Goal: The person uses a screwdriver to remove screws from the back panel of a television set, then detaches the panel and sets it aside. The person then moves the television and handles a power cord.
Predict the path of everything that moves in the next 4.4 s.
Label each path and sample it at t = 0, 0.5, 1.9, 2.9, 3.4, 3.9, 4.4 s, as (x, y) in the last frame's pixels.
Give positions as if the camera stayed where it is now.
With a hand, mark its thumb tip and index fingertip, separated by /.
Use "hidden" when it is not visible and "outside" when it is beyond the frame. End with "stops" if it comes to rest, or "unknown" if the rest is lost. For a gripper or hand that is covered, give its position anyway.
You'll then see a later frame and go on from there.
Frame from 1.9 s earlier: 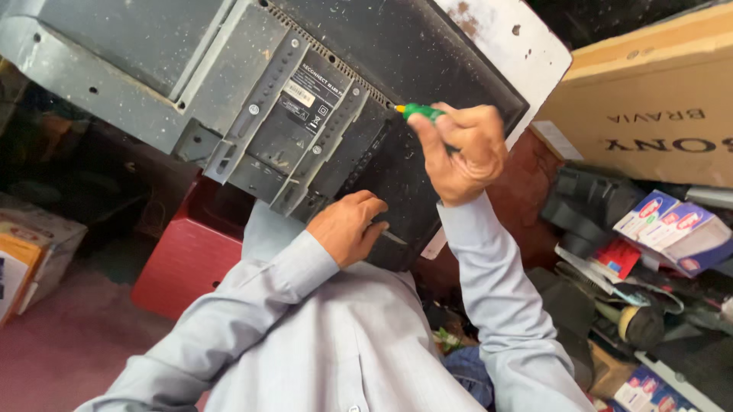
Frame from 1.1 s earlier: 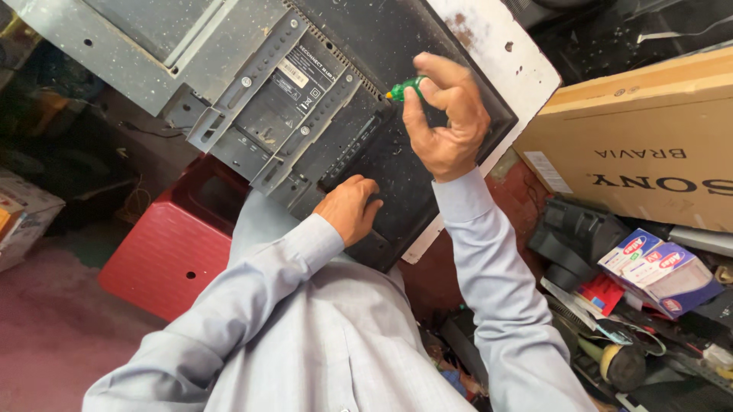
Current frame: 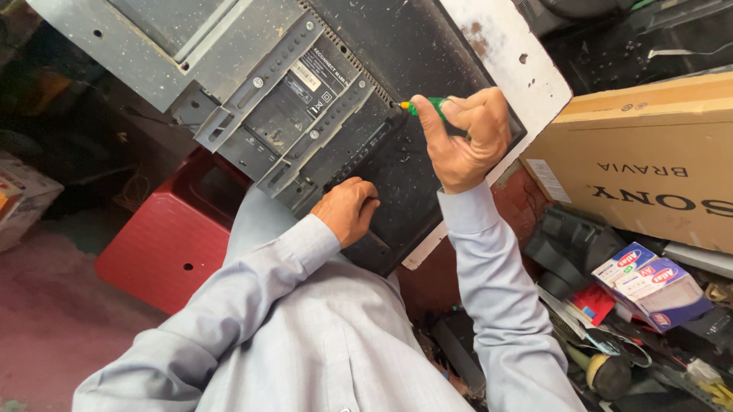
green-handled screwdriver: (419, 106) (420, 101) (522, 193) (513, 261) (508, 254) (495, 260) (507, 277)
left hand: (375, 205)/(373, 201) (373, 206)/(372, 203) (400, 183)/(400, 171) (398, 157)/(408, 146) (394, 164)/(400, 146) (397, 168)/(406, 160) (414, 153)/(410, 152)
right hand: (414, 96)/(449, 110) (422, 97)/(441, 108) (535, 187)/(597, 192) (519, 257)/(568, 267) (524, 254)/(578, 259) (509, 260)/(561, 261) (520, 275)/(570, 283)

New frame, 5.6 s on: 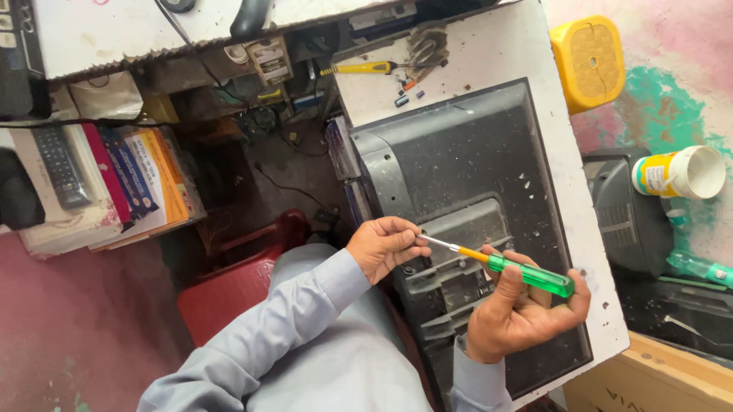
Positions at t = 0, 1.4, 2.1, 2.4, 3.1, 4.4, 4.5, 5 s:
green-handled screwdriver: (499, 264) (383, 136) (368, 124) (366, 122) (350, 112) (368, 110) (367, 107) (366, 116)
small screw: (417, 235) (339, 119) (335, 117) hidden hidden hidden hidden hidden
left hand: (409, 234)/(416, 231) (361, 159)/(351, 153) (373, 158)/(361, 154) (373, 158)/(361, 154) (373, 157)/(361, 152) (364, 158)/(355, 153) (363, 158)/(354, 153) (363, 149)/(355, 146)
right hand: (514, 264)/(569, 273) (382, 142)/(407, 130) (366, 131)/(383, 114) (363, 131)/(381, 111) (359, 119)/(364, 98) (366, 115)/(380, 115) (364, 116)/(377, 114) (360, 125)/(373, 123)

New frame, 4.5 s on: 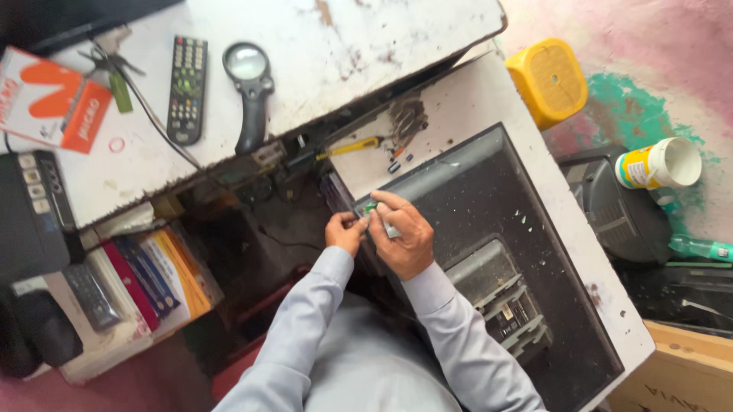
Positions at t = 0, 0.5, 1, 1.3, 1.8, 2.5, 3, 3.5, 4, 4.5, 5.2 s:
green-handled screwdriver: (371, 207) (372, 215) (383, 228) (379, 234) (382, 223) (381, 219) (399, 239) outside outside outside (583, 384)
left hand: (365, 220)/(356, 215) (364, 213)/(356, 211) (364, 209)/(356, 208) (364, 208)/(356, 206) (366, 210)/(355, 208) (367, 202)/(357, 201) (366, 221)/(359, 218) (540, 392)/(542, 387) (549, 360)/(551, 361) (536, 410)/(535, 408) (482, 352)/(479, 344)
right hand: (370, 215)/(381, 213) (367, 224)/(380, 221) (365, 218)/(385, 225) (363, 226)/(382, 229) (377, 220)/(387, 224) (370, 216)/(385, 218) (386, 255)/(407, 228) outside outside outside (597, 385)/(649, 387)

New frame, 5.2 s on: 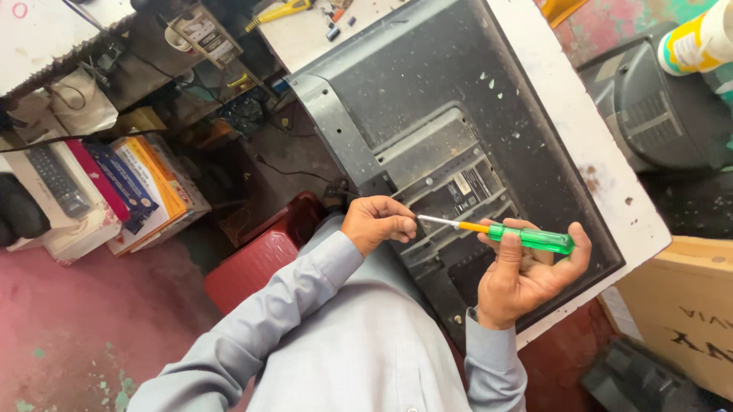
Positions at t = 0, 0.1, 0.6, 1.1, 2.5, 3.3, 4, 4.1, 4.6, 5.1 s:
green-handled screwdriver: (497, 232) (485, 224) (451, 196) (407, 149) (385, 122) (385, 119) (381, 122) (381, 122) (380, 113) (388, 131)
small screw: (415, 216) (408, 214) (394, 198) (371, 127) hidden hidden hidden hidden hidden hidden
left hand: (408, 221)/(408, 215) (404, 215)/(404, 211) (393, 199)/(391, 196) (346, 175)/(336, 168) (354, 169)/(339, 160) stops
right hand: (511, 231)/(574, 228) (498, 223)/(560, 215) (457, 197)/(511, 186) (407, 161)/(432, 145) (386, 128)/(400, 123) (386, 122)/(403, 121) (385, 128)/(398, 130) (380, 118)/(402, 125) (385, 115)/(399, 111) (384, 129)/(407, 127)

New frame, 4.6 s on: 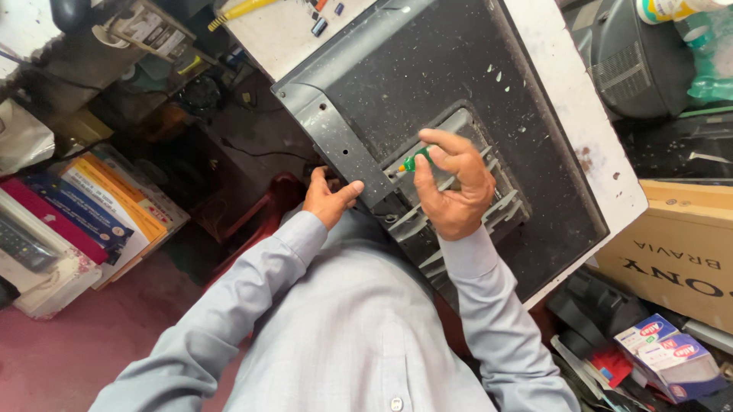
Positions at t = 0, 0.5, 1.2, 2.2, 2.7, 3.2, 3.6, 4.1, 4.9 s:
green-handled screwdriver: (413, 164) (418, 174) (422, 178) (426, 188) (432, 204) (519, 234) (631, 351) (555, 285) (541, 306)
left hand: (359, 185)/(337, 169) (359, 184)/(336, 168) (359, 184)/(336, 168) (353, 180)/(332, 165) (343, 168)/(328, 160) (351, 158)/(330, 158) (331, 153)/(317, 149) (328, 155)/(285, 138) (498, 268)/(498, 273)
right hand: (418, 163)/(437, 164) (411, 170)/(440, 171) (418, 179)/(444, 181) (421, 197)/(439, 195) (418, 187)/(424, 192) (510, 231)/(546, 223) (651, 359)/(685, 383) (552, 279)/(556, 275) (531, 293)/(540, 287)

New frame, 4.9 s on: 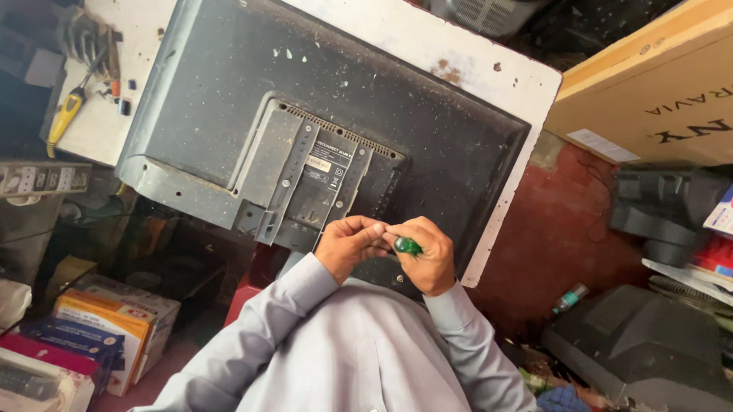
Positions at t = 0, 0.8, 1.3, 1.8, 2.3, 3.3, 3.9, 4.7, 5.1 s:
green-handled screwdriver: (404, 245) (447, 216) (446, 210) (413, 145) (350, 121) (325, 126) (328, 121) (323, 125) (330, 127)
small screw: hidden (384, 209) (386, 210) (350, 130) (316, 112) hidden hidden hidden hidden
left hand: (376, 226)/(383, 230) (375, 205)/(382, 207) (379, 207)/(385, 209) (350, 190)/(368, 187) (309, 201)/(318, 196) (295, 200)/(302, 194) (296, 213)/(301, 207) (317, 223)/(321, 217) (316, 224)/(319, 219)
right hand: (390, 236)/(391, 226) (445, 219)/(470, 210) (445, 213)/(478, 201) (416, 148)/(456, 127) (347, 121)/(347, 105) (319, 137)/(333, 127) (315, 125)/(333, 124) (320, 129)/(334, 127) (321, 128)/(342, 132)

